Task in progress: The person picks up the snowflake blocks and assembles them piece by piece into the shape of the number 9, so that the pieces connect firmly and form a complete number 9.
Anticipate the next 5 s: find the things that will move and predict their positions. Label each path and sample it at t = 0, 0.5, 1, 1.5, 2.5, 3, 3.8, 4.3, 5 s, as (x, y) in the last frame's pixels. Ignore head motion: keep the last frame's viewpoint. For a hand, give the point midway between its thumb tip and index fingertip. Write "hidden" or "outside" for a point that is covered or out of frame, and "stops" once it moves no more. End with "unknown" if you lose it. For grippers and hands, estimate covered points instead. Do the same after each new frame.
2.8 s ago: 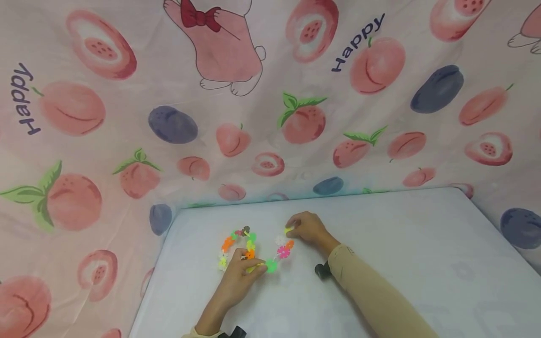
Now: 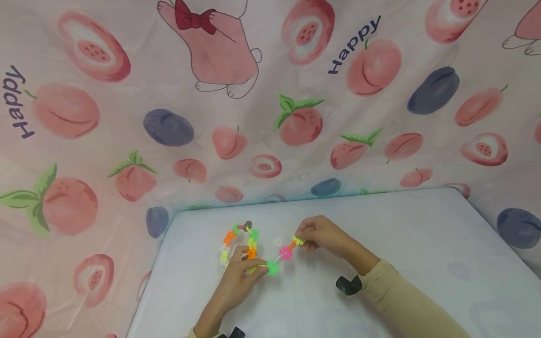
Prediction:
multicolored snowflake block assembly: (252, 253) (250, 252) (250, 252) (250, 253) (249, 250) (246, 248) (240, 251) (235, 253) (230, 254)
yellow snowflake block: (298, 240) (297, 243) (295, 241) (294, 240) (295, 238) (296, 233) (287, 231) (279, 230) (274, 230)
left hand: (272, 266) (270, 266) (270, 267) (270, 266) (270, 260) (267, 258) (261, 259) (255, 259) (251, 259)
right hand: (299, 237) (296, 238) (295, 237) (294, 236) (295, 234) (295, 229) (295, 228) (286, 237) (280, 239)

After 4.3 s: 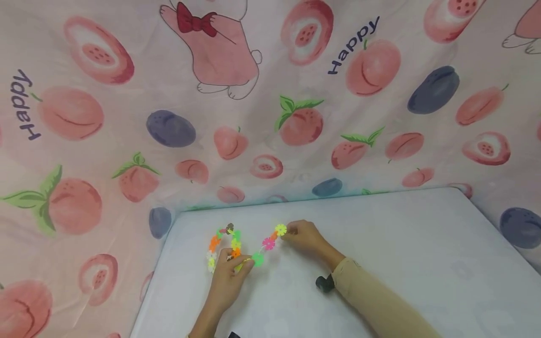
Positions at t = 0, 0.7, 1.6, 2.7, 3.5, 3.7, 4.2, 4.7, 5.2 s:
multicolored snowflake block assembly: (237, 253) (232, 253) (240, 253) (243, 252) (244, 250) (244, 249) (246, 249) stops
yellow snowflake block: (281, 230) (276, 230) (285, 233) (288, 233) (290, 230) (290, 230) (290, 229) (293, 230) (295, 232)
left hand: (256, 259) (252, 259) (259, 261) (262, 261) (264, 259) (263, 258) (266, 259) stops
right hand: (287, 237) (282, 239) (299, 227) (294, 224) (294, 221) (295, 220) (295, 221) (298, 220) (301, 221)

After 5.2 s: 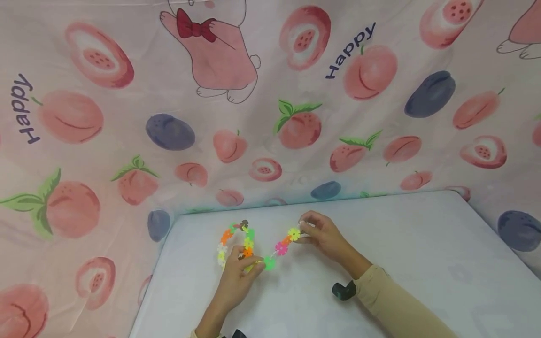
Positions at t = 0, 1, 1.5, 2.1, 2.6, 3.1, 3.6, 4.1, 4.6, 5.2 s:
multicolored snowflake block assembly: (249, 252) (261, 253) (272, 257) (288, 263) (289, 265) (283, 257) (281, 249) (288, 245) (290, 246) (281, 243)
yellow snowflake block: (293, 235) (313, 247) (326, 260) (344, 282) (346, 286) (332, 283) (316, 293) (312, 294) (282, 249) (249, 202)
white snowflake block: (302, 227) (322, 239) (338, 255) (358, 279) (360, 283) (345, 282) (328, 299) (324, 303) (287, 247) (249, 190)
left hand: (268, 262) (277, 269) (286, 276) (299, 287) (299, 287) (289, 277) (282, 264) (279, 255) (277, 249) (269, 242)
right hand: (299, 224) (306, 224) (298, 227) (294, 225) (295, 230) (298, 225) (305, 224) (313, 221) (311, 228) (313, 232)

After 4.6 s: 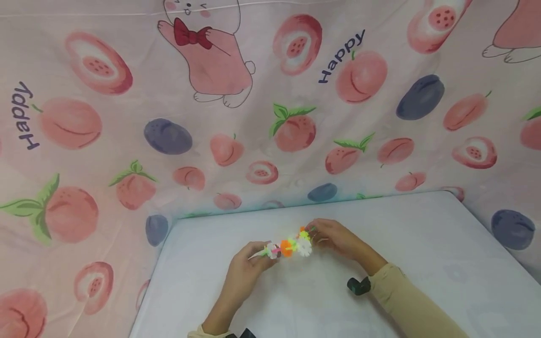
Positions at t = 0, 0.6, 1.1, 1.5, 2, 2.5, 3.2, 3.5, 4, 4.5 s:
multicolored snowflake block assembly: (287, 248) (278, 244) (276, 245) (277, 246) (279, 245) (284, 249) (310, 261) (315, 257) (315, 258) (311, 260)
yellow snowflake block: (279, 251) (246, 205) (242, 209) (240, 217) (235, 226) (238, 240) (268, 278) (290, 299) (313, 311) (318, 316)
white snowflake block: (284, 248) (246, 193) (240, 199) (238, 207) (229, 218) (230, 231) (258, 277) (279, 302) (304, 316) (310, 322)
left hand: (274, 250) (266, 243) (258, 244) (261, 250) (252, 246) (254, 247) (275, 274) (291, 297) (311, 316) (316, 322)
right hand: (308, 230) (310, 234) (311, 228) (314, 226) (316, 224) (319, 221) (321, 220) (319, 215) (310, 218) (302, 222)

